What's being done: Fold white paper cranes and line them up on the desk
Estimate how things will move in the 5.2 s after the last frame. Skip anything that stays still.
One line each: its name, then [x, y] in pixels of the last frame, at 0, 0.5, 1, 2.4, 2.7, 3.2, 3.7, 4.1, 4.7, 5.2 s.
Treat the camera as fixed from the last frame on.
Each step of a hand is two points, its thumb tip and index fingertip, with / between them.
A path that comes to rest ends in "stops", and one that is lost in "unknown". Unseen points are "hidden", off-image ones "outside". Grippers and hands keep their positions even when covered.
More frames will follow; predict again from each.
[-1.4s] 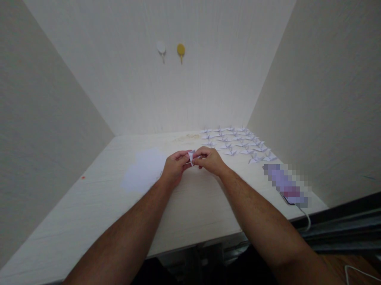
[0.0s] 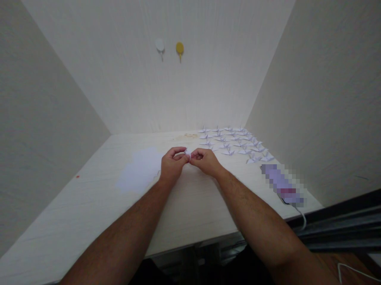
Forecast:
left hand: [191, 156]/[186, 149] [192, 157]/[187, 151] [191, 156]/[188, 151] [190, 153]/[191, 153] [192, 154]/[193, 154] [192, 155]/[193, 155] [190, 155]/[191, 156] [192, 155]/[194, 156] stops
right hand: [189, 161]/[191, 159] [190, 158]/[191, 159] [188, 161]/[193, 160] [192, 156]/[195, 159] [193, 156]/[196, 158] [195, 154]/[196, 156] [193, 155]/[195, 156] [198, 153]/[192, 152] [200, 154]/[195, 156] [193, 154]/[194, 154]

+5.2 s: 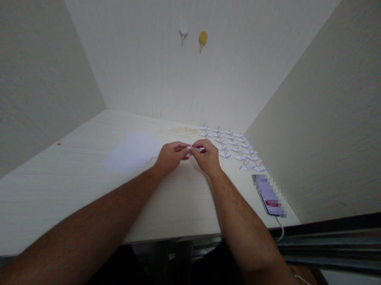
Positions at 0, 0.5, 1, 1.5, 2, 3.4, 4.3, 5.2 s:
left hand: [194, 149]/[191, 148] [193, 148]/[191, 148] [190, 145]/[188, 146] [189, 147]/[189, 143] [190, 148]/[189, 148] [188, 148]/[187, 146] [188, 150]/[187, 148] [186, 150]/[186, 146]
right hand: [192, 148]/[193, 148] [191, 148]/[194, 150] [191, 147]/[193, 147] [195, 147]/[191, 146] [197, 147]/[190, 145] [193, 146]/[192, 145] [188, 150]/[190, 147] [185, 153]/[189, 148]

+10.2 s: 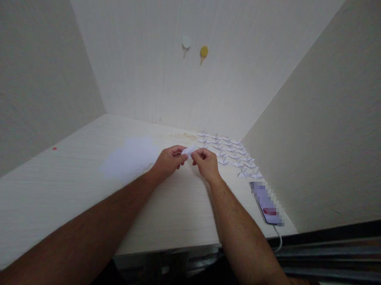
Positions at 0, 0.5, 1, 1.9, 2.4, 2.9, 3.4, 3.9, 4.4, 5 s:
left hand: [190, 157]/[190, 153] [190, 155]/[187, 153] [190, 155]/[187, 158] [189, 156]/[184, 159] stops
right hand: [192, 153]/[193, 157] [193, 154]/[194, 156] [195, 153]/[195, 158] [197, 153]/[196, 155] [198, 153]/[198, 155] [198, 153]/[198, 154] [199, 153]/[200, 154] [195, 151]/[195, 154] [195, 151]/[195, 154] [197, 151]/[197, 157]

